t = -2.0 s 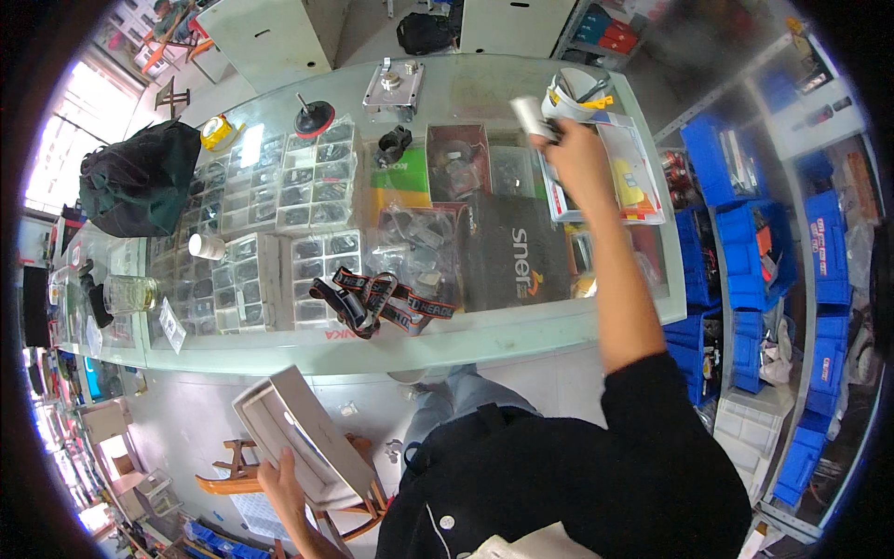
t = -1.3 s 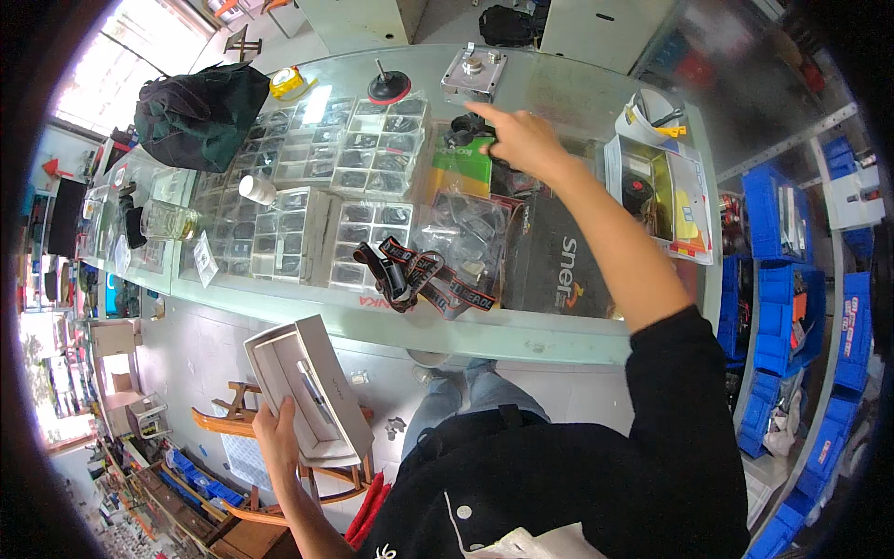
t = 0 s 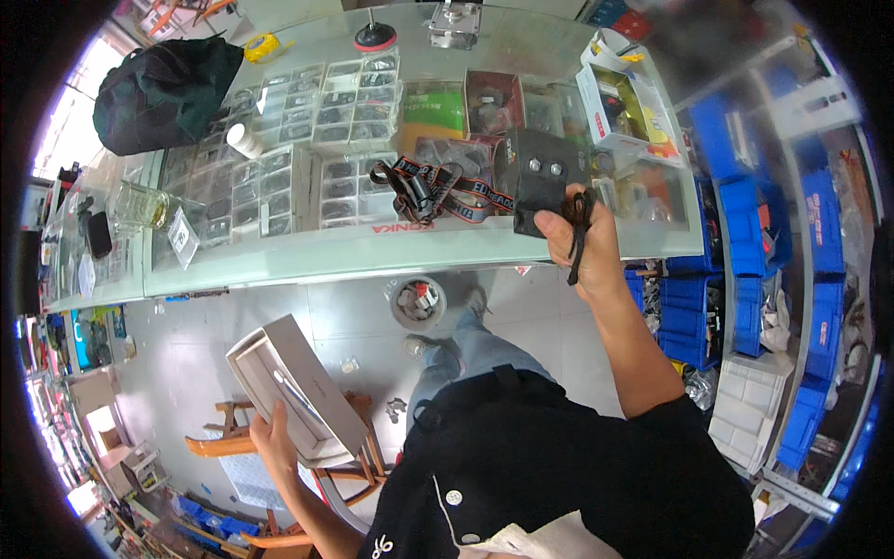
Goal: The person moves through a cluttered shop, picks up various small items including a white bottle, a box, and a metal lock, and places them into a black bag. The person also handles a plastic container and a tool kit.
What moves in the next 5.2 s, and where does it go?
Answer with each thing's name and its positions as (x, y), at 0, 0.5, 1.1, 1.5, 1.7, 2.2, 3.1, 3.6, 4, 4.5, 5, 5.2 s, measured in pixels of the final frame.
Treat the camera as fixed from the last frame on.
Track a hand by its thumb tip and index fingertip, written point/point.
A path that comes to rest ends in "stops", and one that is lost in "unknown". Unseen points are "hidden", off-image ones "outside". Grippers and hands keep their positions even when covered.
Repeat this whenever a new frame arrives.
white open cardboard box with a metal cylinder inside: (296, 391) (383, 373) (715, 252) (727, 179) (722, 133) (644, 32) outside outside outside outside outside outside
black clamp mount with strap loop: (545, 189) (684, 282) (764, 274) (770, 186) (761, 141) outside outside outside outside outside outside outside
left hand: (278, 401)/(282, 400) (366, 377)/(359, 382) (716, 243)/(705, 244) (723, 171)/(710, 177) (720, 125)/(709, 131) (644, 29)/(639, 35) outside outside outside outside outside outside
right hand: (535, 218)/(551, 210) (679, 297)/(671, 285) (761, 284)/(757, 277) (767, 195)/(765, 191) (760, 147)/(758, 150) outside/(680, 4) outside outside outside outside outside outside

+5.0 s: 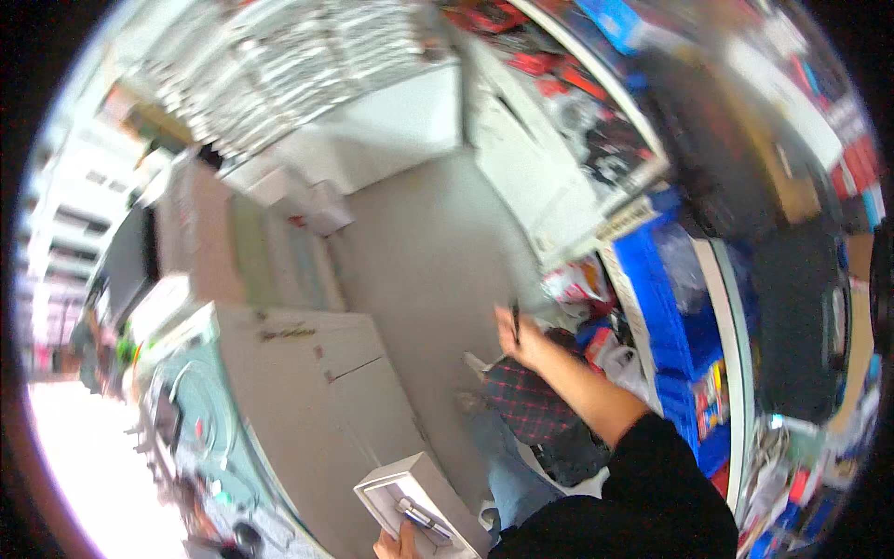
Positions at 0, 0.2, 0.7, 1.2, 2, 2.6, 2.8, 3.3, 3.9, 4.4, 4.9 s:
white open cardboard box with a metal cylinder inside: (419, 510) (426, 532) outside outside (757, 540) (831, 436) (841, 407) (832, 419) (835, 420) (822, 453) (828, 475)
black clamp mount with strap loop: (514, 321) (501, 431) outside outside outside (822, 458) (833, 424) (830, 419) (837, 416) (825, 445) (829, 471)
left hand: (409, 523)/(410, 525) (413, 553)/(412, 551) outside outside (793, 500)/(790, 499) (787, 422)/(783, 422) (780, 411)/(776, 413) (841, 304)/(840, 304) (829, 330)/(829, 330) (830, 400)/(829, 399) (826, 410)/(825, 409)
right hand: (500, 307)/(506, 319) (480, 432)/(483, 438) outside outside (749, 557)/outside (825, 450)/(821, 455) (836, 418)/(832, 423) (830, 419)/(831, 416) (836, 419)/(836, 416) (824, 448)/(824, 445) (828, 473)/(829, 471)

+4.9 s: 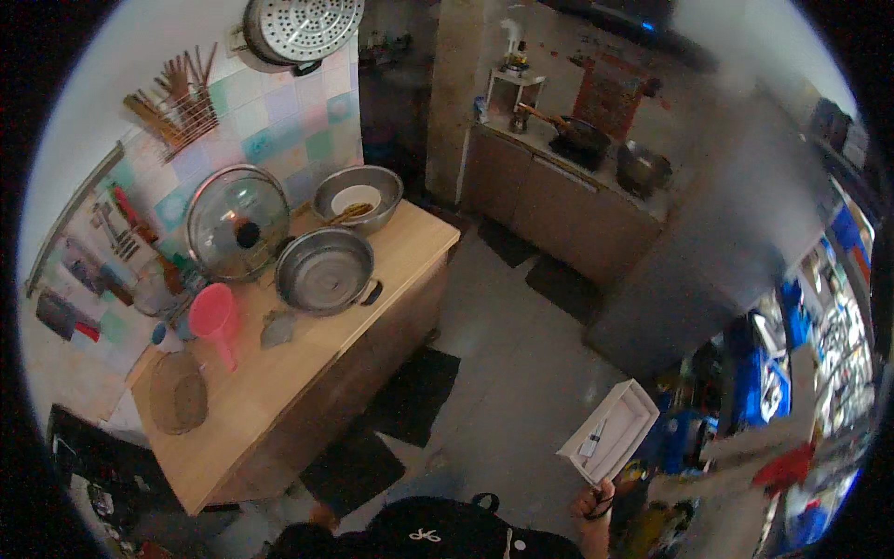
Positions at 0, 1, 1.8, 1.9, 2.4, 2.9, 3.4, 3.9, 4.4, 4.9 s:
white open cardboard box with a metal cylinder inside: (609, 433) (461, 130) (363, 89) (357, 81) (320, 93) (288, 108) (169, 188) (99, 510) hidden hidden
black clamp mount with strap loop: (599, 503) (494, 141) hidden hidden hidden hidden hidden hidden hidden hidden
left hand: (342, 496)/(338, 498) (433, 156)/(427, 162) (372, 87)/(366, 97) (360, 83)/(355, 92) (317, 89)/(316, 97) (291, 102)/(287, 113) (184, 178)/(184, 192) (108, 527)/(128, 533) unknown
right hand: (605, 480)/(595, 488) (482, 138)/(486, 144) (384, 90)/(385, 96) (380, 86)/(382, 91) (343, 73)/(348, 75) (346, 44)/(353, 40) (252, 61)/(261, 55) (86, 460)/(90, 448) unknown

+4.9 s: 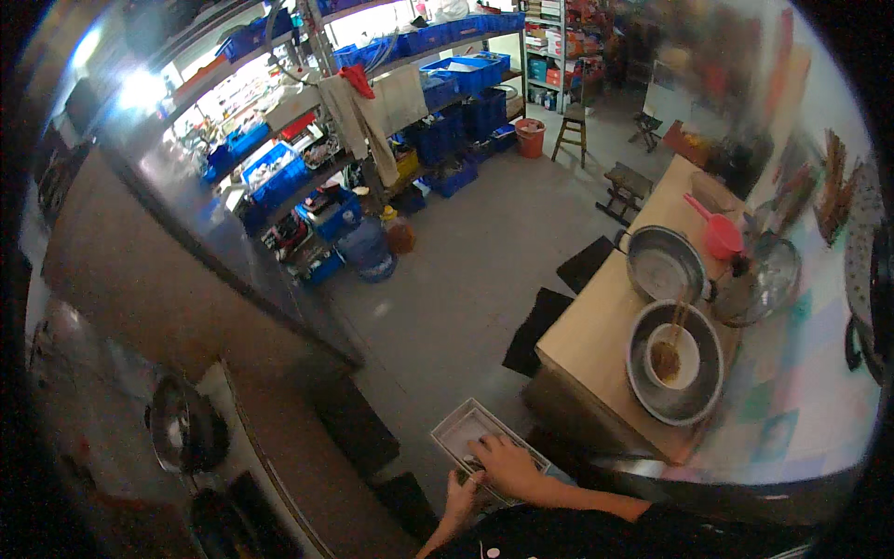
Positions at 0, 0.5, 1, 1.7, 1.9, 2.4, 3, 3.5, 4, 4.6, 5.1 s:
white open cardboard box with a metal cylinder inside: (482, 444) (320, 176) (384, 92) (464, 69) (490, 65) (513, 53) (486, 41) (447, 37) (411, 39) (378, 36) (352, 47)
left hand: (477, 464)/(460, 456) (314, 171)/(314, 177) (370, 81)/(376, 85) (415, 70)/(415, 71) (441, 64)/(440, 66) (452, 76)/(449, 79) (467, 59)/(467, 61) (443, 48)/(443, 49) (406, 39)/(407, 40) (378, 31)/(380, 32) (358, 38)/(358, 42)
right hand: (478, 468)/(470, 443) (333, 168)/(343, 167) (379, 86)/(388, 90) (456, 63)/(459, 67) (479, 60)/(484, 65) (512, 47)/(515, 52) (492, 36)/(492, 38) (453, 32)/(452, 35) (415, 31)/(412, 35) (374, 31)/(371, 35) (360, 48)/(355, 47)

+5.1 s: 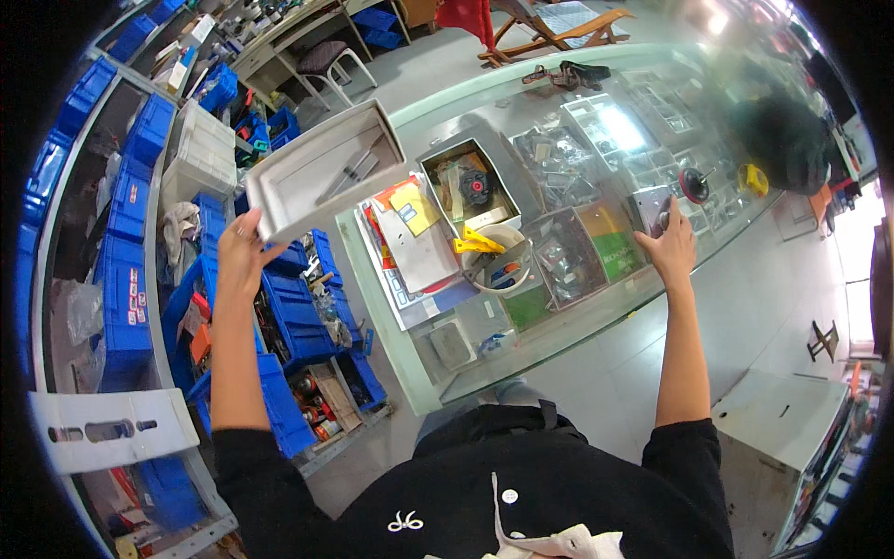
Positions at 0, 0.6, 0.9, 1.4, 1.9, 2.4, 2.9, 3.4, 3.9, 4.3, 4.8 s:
white open cardboard box with a metal cylinder inside: (327, 170) (361, 155) (358, 227) (358, 227) (358, 227) (358, 227) hidden hidden hidden hidden hidden
silver metal rim lock: (654, 211) (699, 373) (673, 464) (710, 526) (707, 527) (699, 522) (692, 553) outside outside (658, 558) (636, 546)
left hand: (255, 208)/(267, 211) (309, 179)/(312, 182) (321, 212)/(374, 200) (727, 533)/(745, 497) (744, 511)/(745, 493) (751, 508)/(756, 486) (753, 531)/(748, 513) (715, 460)/(718, 467) (678, 468)/(676, 475) (642, 482)/(638, 483) (604, 477)/(604, 476)
right hand: (641, 233)/(676, 200) (652, 397)/(734, 382) (621, 469)/(710, 498) (666, 522)/(739, 527) (676, 539)/(736, 524) (670, 546)/(729, 521) outside/(718, 536) outside outside outside/(669, 554) (635, 557)/(645, 540)

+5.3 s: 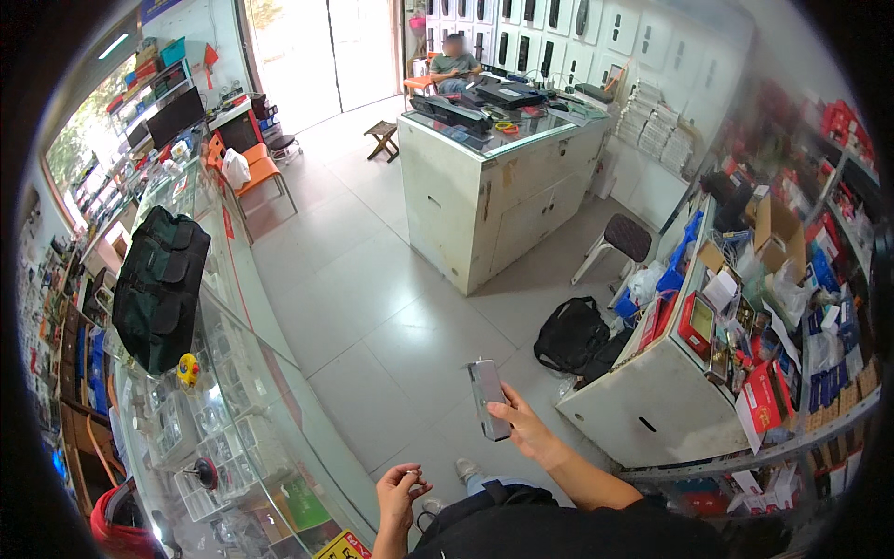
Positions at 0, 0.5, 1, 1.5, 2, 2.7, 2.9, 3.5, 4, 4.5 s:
silver metal rim lock: (487, 398) (490, 401) (491, 402) (492, 404) (494, 402) (741, 323) (683, 424) hidden outside hidden
left hand: (414, 473)/(416, 467) (413, 477)/(413, 472) (410, 475)/(412, 475) (414, 476)/(416, 483) (413, 475)/(418, 478) (439, 450)/(451, 454) (478, 451)/(486, 457) (695, 511)/(684, 518) outside unknown

